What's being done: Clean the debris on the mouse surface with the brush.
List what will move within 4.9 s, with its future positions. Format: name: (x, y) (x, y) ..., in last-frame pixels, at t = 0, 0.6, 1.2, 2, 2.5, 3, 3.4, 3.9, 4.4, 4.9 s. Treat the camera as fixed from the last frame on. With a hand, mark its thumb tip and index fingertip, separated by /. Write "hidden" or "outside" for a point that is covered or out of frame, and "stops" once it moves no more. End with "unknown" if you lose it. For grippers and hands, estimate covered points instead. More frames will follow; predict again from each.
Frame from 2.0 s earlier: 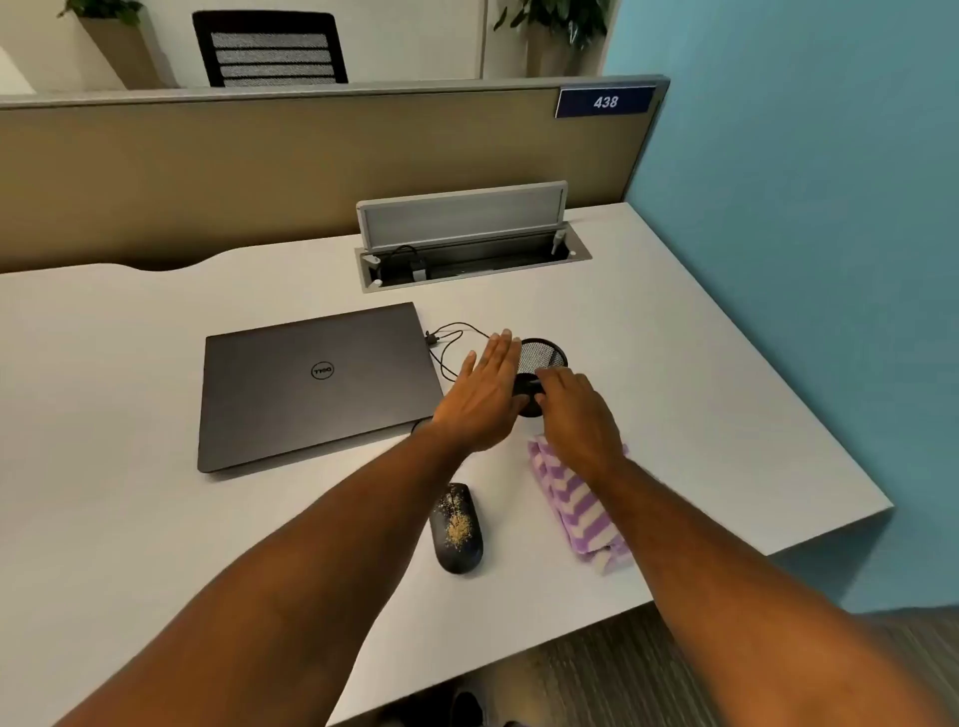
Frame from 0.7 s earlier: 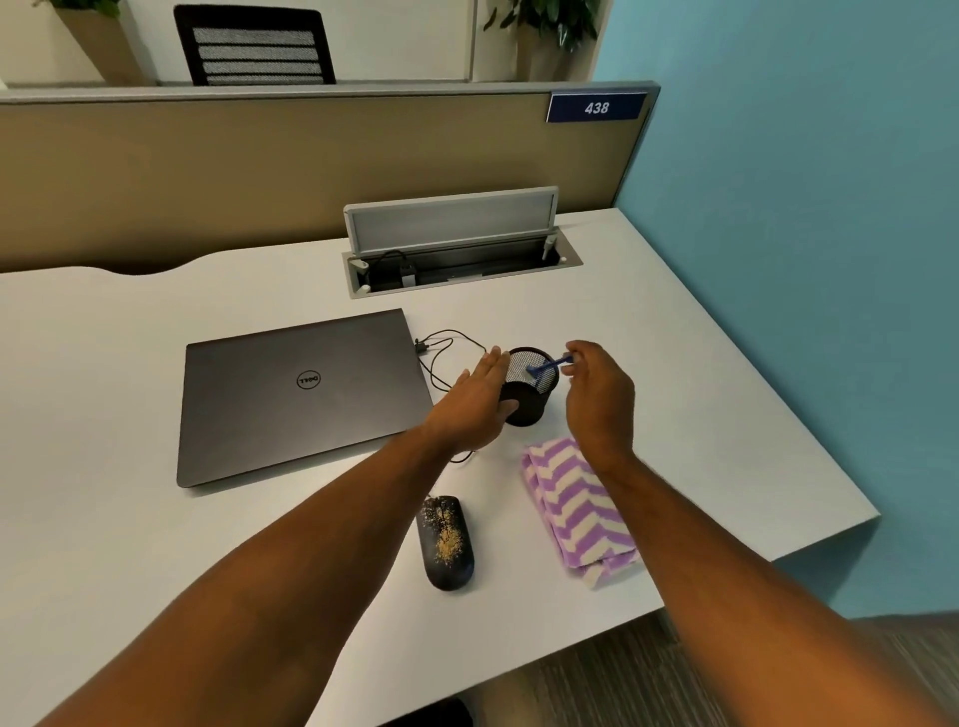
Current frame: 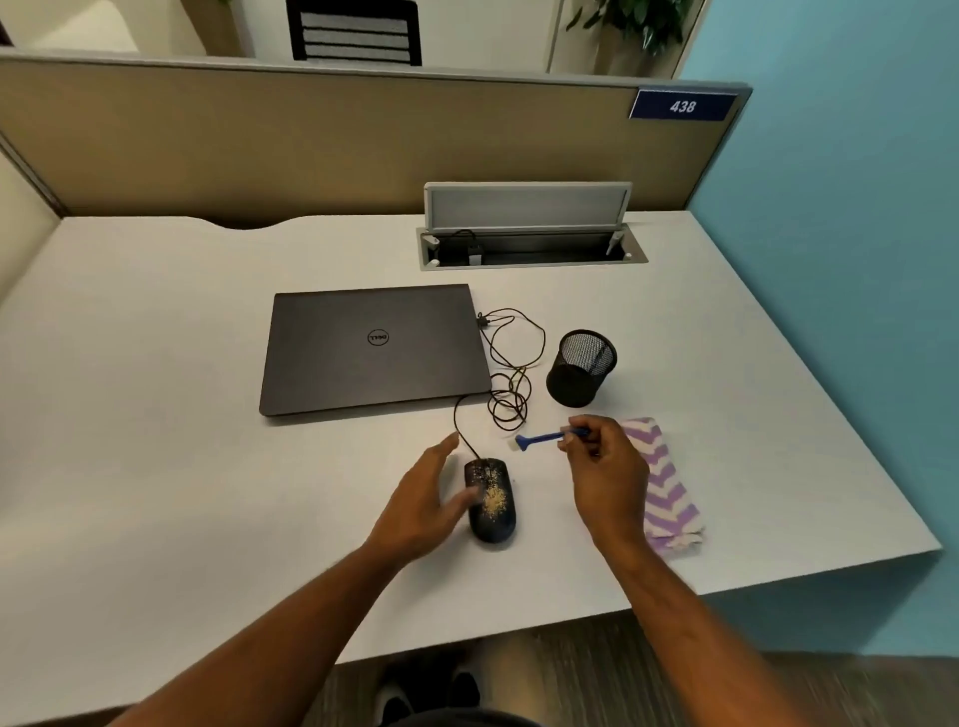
small blue brush: (547, 438) (491, 444) (488, 446) (482, 457) (477, 458) (465, 471) (491, 444) (502, 442) (515, 427) (512, 434)
left hand: (481, 488)/(455, 432) (507, 533)/(454, 436) stops
right hand: (571, 433)/(574, 421) (501, 431)/(495, 424) (498, 441)/(492, 431) (492, 448)/(483, 444) (488, 448)/(480, 442) (478, 468)/(468, 463) (503, 427)/(495, 429) (508, 425)/(506, 417) (513, 418)/(519, 411) (510, 423)/(521, 416)

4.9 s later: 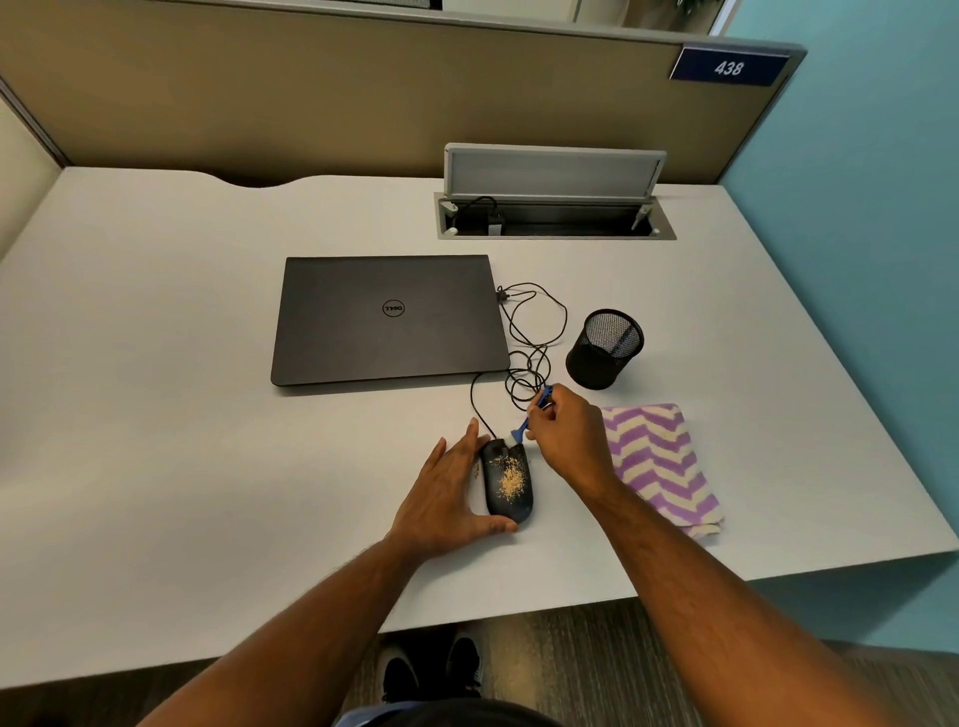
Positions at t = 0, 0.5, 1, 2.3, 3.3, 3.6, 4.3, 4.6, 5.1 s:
small blue brush: (530, 415) (536, 412) (531, 421) (550, 431) (550, 433) (551, 437) (539, 430) (509, 426) (512, 422)
right hand: (530, 405)/(541, 397) (534, 404)/(546, 398) (530, 408)/(537, 411) (553, 415)/(558, 424) (551, 421)/(559, 428) (552, 424)/(559, 430) (539, 418)/(545, 425) (506, 415)/(510, 413) (512, 409)/(515, 405)

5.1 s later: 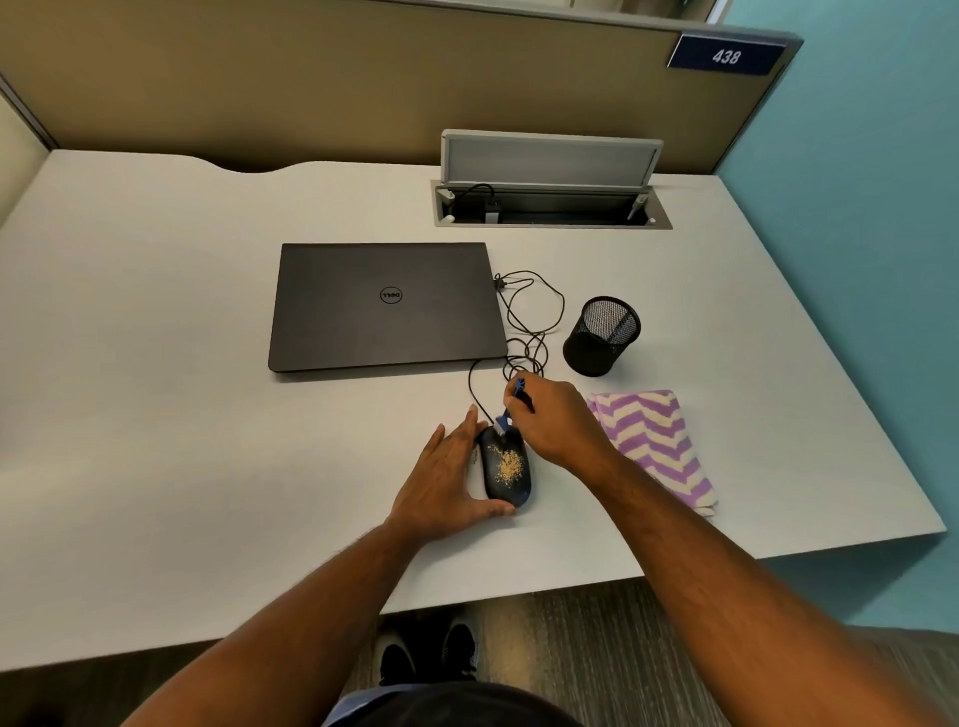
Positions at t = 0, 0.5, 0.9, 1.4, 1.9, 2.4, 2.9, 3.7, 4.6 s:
small blue brush: (511, 406) (506, 415) (508, 414) (502, 432) (510, 418) (499, 433) (535, 400) (535, 415) (503, 403)
right hand: (511, 394)/(513, 390) (507, 402)/(509, 400) (509, 405)/(513, 398) (501, 426)/(497, 420) (513, 407)/(514, 401) (497, 420)/(499, 418) (538, 390)/(534, 393) (540, 403)/(541, 402) (502, 388)/(505, 392)

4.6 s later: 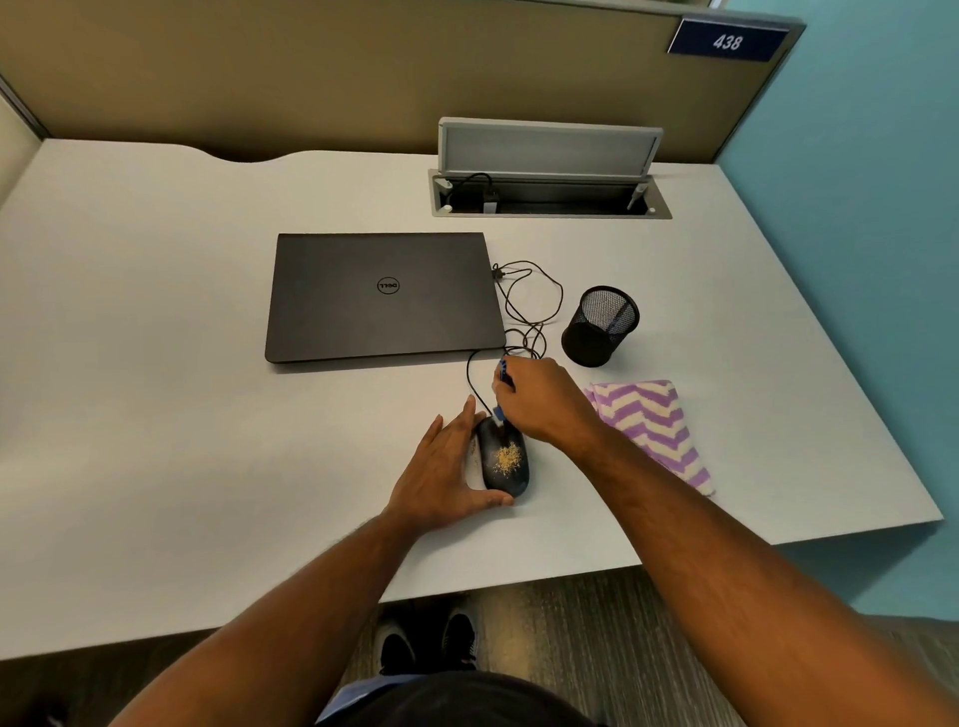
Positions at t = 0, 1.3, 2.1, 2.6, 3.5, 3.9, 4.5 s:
small blue brush: (501, 393) (521, 391) (540, 426) (546, 420) (513, 435) (499, 443) (530, 434)
right hand: (500, 378)/(503, 382) (522, 379)/(524, 387) (543, 407)/(550, 415) (549, 406)/(551, 418) (511, 428)/(514, 416) (497, 436)/(497, 426) (532, 420)/(537, 426)

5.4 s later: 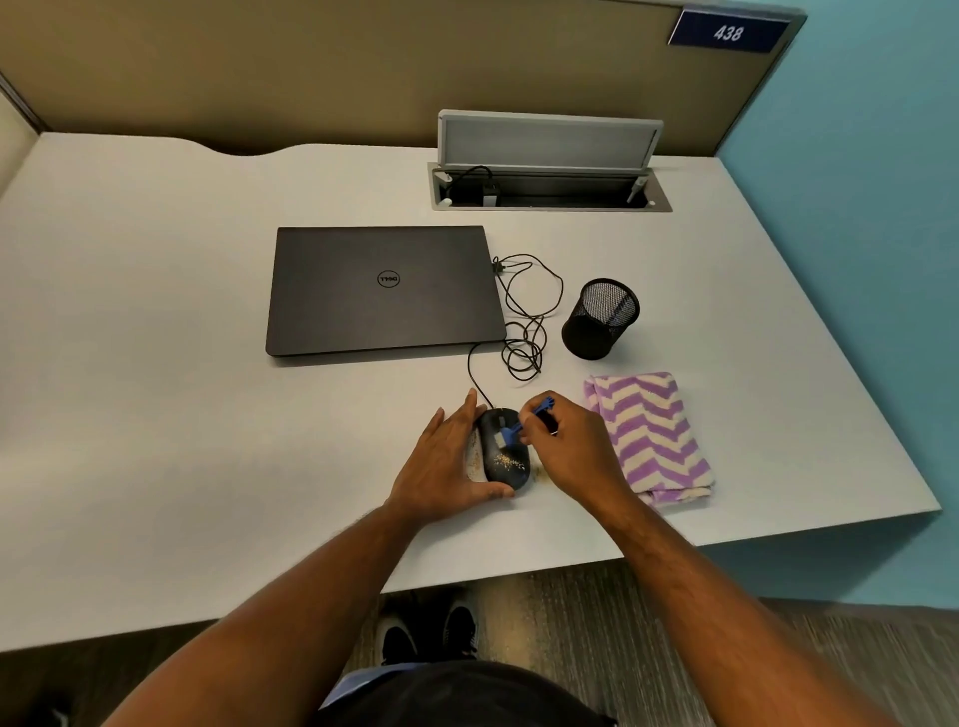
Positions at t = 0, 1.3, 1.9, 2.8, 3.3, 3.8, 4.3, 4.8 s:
small blue brush: (524, 421) (507, 450) (542, 460) (519, 421) (516, 408) stops
right hand: (526, 410)/(526, 413) (507, 446)/(502, 437) (545, 453)/(538, 450) (518, 405)/(521, 409) (511, 395)/(516, 392) (513, 397)/(515, 399) (510, 400)/(514, 396) (510, 396)/(514, 389)

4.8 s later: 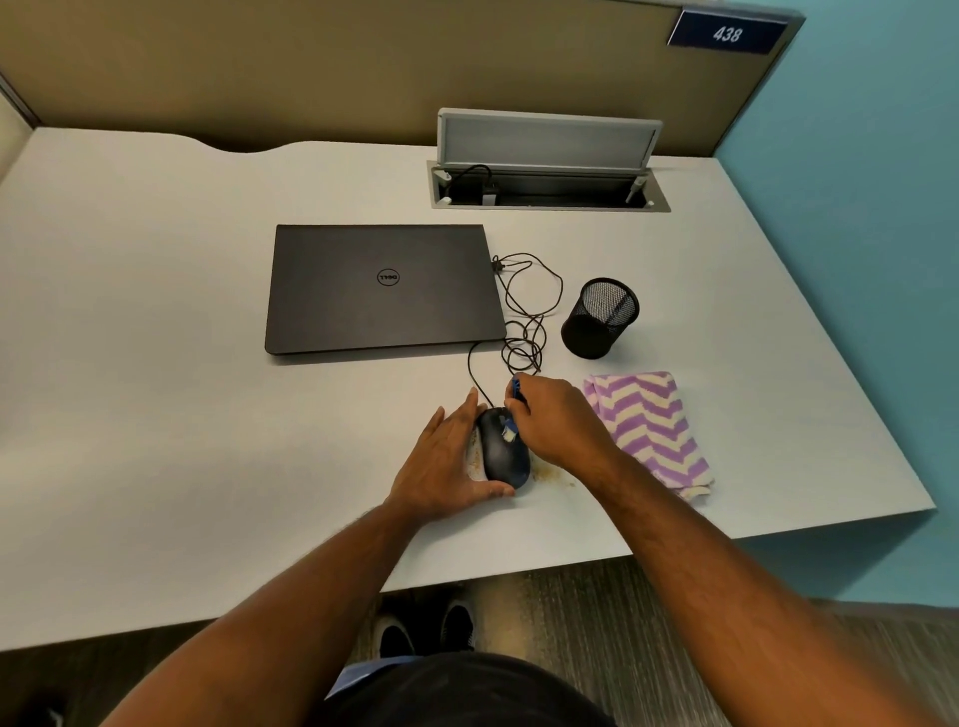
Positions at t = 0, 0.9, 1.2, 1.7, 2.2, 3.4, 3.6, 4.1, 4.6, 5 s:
small blue brush: (512, 409) (533, 375) (517, 382) (486, 415) (501, 406) (507, 394) (501, 388) (502, 389) (503, 397) (505, 402)
right hand: (511, 395)/(514, 388) (533, 362)/(533, 363) (517, 372)/(520, 372) (484, 414)/(475, 407) (501, 412)/(487, 401) (505, 382)/(508, 388) (498, 373)/(500, 377) (494, 378)/(497, 384) (502, 383)/(506, 393) (501, 382)/(505, 396)

